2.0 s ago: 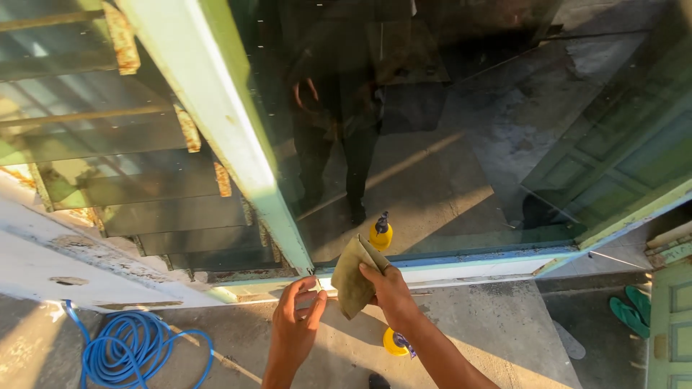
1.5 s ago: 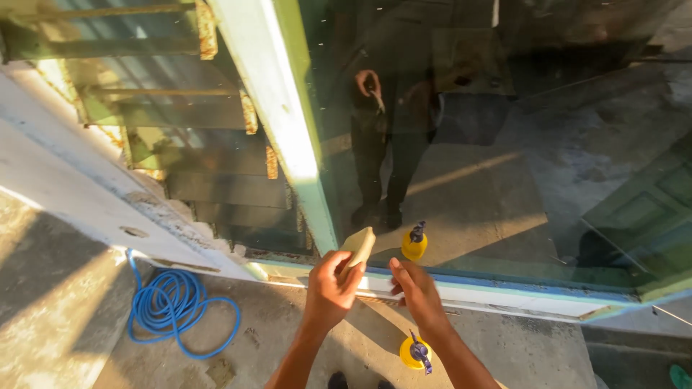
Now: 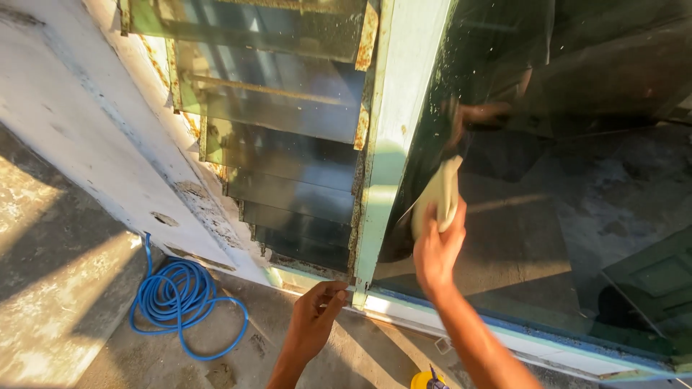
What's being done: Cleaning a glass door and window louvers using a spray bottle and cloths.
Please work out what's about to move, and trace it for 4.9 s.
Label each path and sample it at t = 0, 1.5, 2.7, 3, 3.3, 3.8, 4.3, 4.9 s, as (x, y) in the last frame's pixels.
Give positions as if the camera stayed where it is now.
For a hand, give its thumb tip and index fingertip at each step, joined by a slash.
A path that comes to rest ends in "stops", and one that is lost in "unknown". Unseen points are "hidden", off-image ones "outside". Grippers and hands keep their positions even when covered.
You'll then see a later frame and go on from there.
olive-beige cleaning cloth: (438, 198) outside (430, 81) (397, 221) (374, 269) (411, 173) (385, 268) (399, 229)
small thin white stick: hidden (311, 298) (324, 310) (325, 332) hidden hidden hidden hidden
left hand: (343, 293)/(347, 287) (326, 291)/(325, 284) (336, 309)/(340, 301) (338, 326)/(338, 321) (347, 357)/(346, 350) outside outside outside
right hand: (430, 207)/(442, 188) outside (394, 102)/(386, 62) (390, 240)/(374, 216) (381, 260)/(382, 254) (401, 195)/(391, 170) (387, 289)/(372, 265) (391, 245)/(395, 233)

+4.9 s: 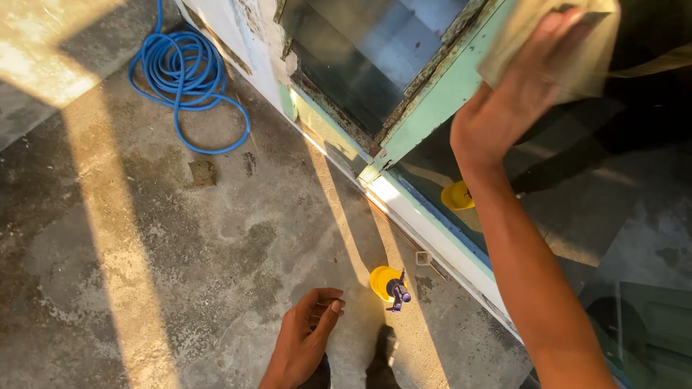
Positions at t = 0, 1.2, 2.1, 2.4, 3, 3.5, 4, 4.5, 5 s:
olive-beige cleaning cloth: (551, 45) (387, 174) (488, 264) (486, 267) (483, 272) (598, 365) (544, 361) outside (565, 295)
left hand: (337, 303)/(340, 297) (337, 310)/(339, 304) (387, 357)/(386, 348) (388, 367)/(387, 364) (414, 385)/(409, 382) outside outside outside outside
right hand: (504, 80)/(548, 43) (383, 190)/(378, 177) (485, 283)/(475, 264) (456, 258)/(452, 244) (494, 298)/(489, 281) (578, 368)/(579, 359) (563, 362)/(553, 354) outside/(610, 382) (565, 285)/(562, 277)

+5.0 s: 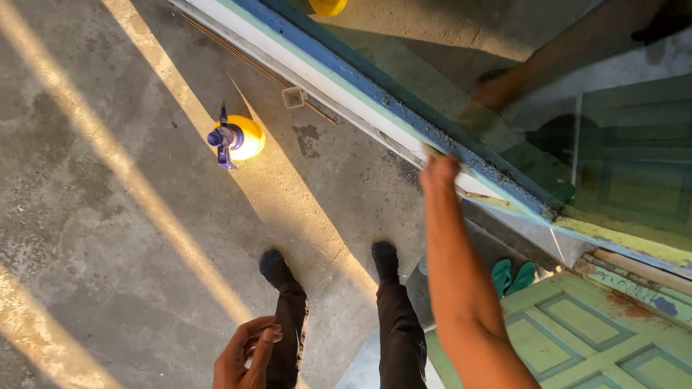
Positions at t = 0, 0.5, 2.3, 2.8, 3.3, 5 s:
olive-beige cleaning cloth: (438, 156) (400, 165) hidden hidden hidden hidden
small thin white stick: hidden (278, 331) hidden outside hidden hidden
left hand: (268, 329)/(271, 321) (270, 342)/(272, 334) outside/(673, 292) outside unknown
right hand: (436, 140)/(435, 130) (418, 165)/(415, 156) unknown

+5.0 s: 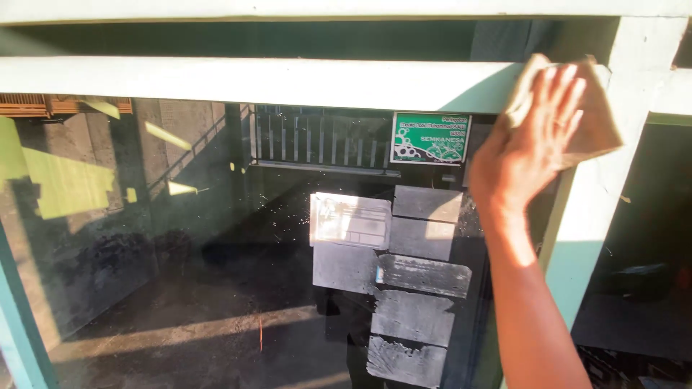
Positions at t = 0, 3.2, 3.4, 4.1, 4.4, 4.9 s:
olive-beige cleaning cloth: (564, 111) outside outside outside outside outside
right hand: (515, 115)/(554, 69) outside outside outside outside outside

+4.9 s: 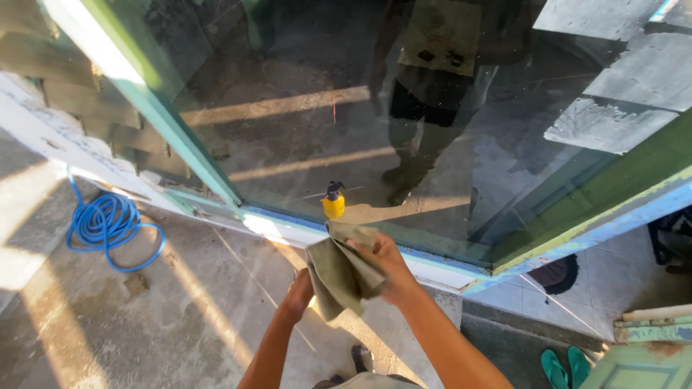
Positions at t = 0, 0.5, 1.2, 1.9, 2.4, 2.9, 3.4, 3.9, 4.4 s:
olive-beige cleaning cloth: (344, 268) (328, 296) (360, 299) (426, 302) (416, 291) (406, 294) (689, 66) (366, 208) (616, 107)
left hand: (321, 266)/(332, 265) (313, 283)/(330, 275) (316, 284)/(349, 265) (378, 271)/(403, 273) (392, 267)/(405, 262) (393, 257)/(402, 258) (353, 265)/(357, 253) (328, 285)/(334, 276) (360, 264)/(366, 257)
right hand: (352, 242)/(345, 238) (331, 284)/(346, 248) (357, 326)/(367, 273) (466, 238)/(440, 251) (456, 263)/(461, 239) (421, 289)/(403, 283) (621, 79)/outside (376, 218)/(366, 201) (563, 120)/(625, 109)

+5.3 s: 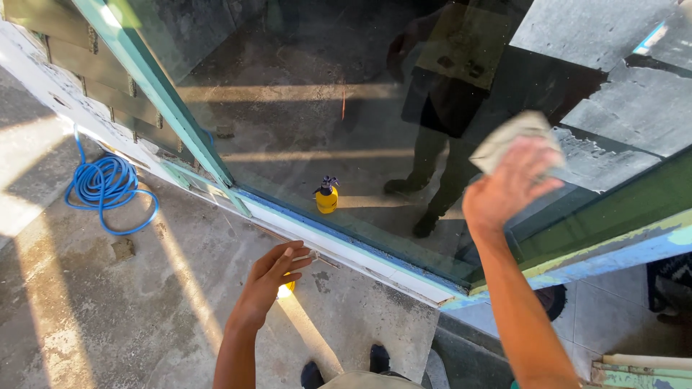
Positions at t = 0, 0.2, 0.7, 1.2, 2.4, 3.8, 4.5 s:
olive-beige cleaning cloth: (516, 146) (470, 152) (338, 171) outside (417, 145) (404, 273) (405, 276)
left hand: (288, 248)/(301, 243) (280, 253)/(294, 248) (247, 265)/(262, 260) (297, 244)/(313, 243) (310, 245)/(324, 242) (281, 292)/(297, 299) (342, 252)/(374, 257)
right hand: (494, 175)/(527, 139) (444, 170)/(474, 144) (344, 166)/(337, 170) outside (418, 171)/(406, 135) (403, 269)/(400, 261) (408, 289)/(401, 254)

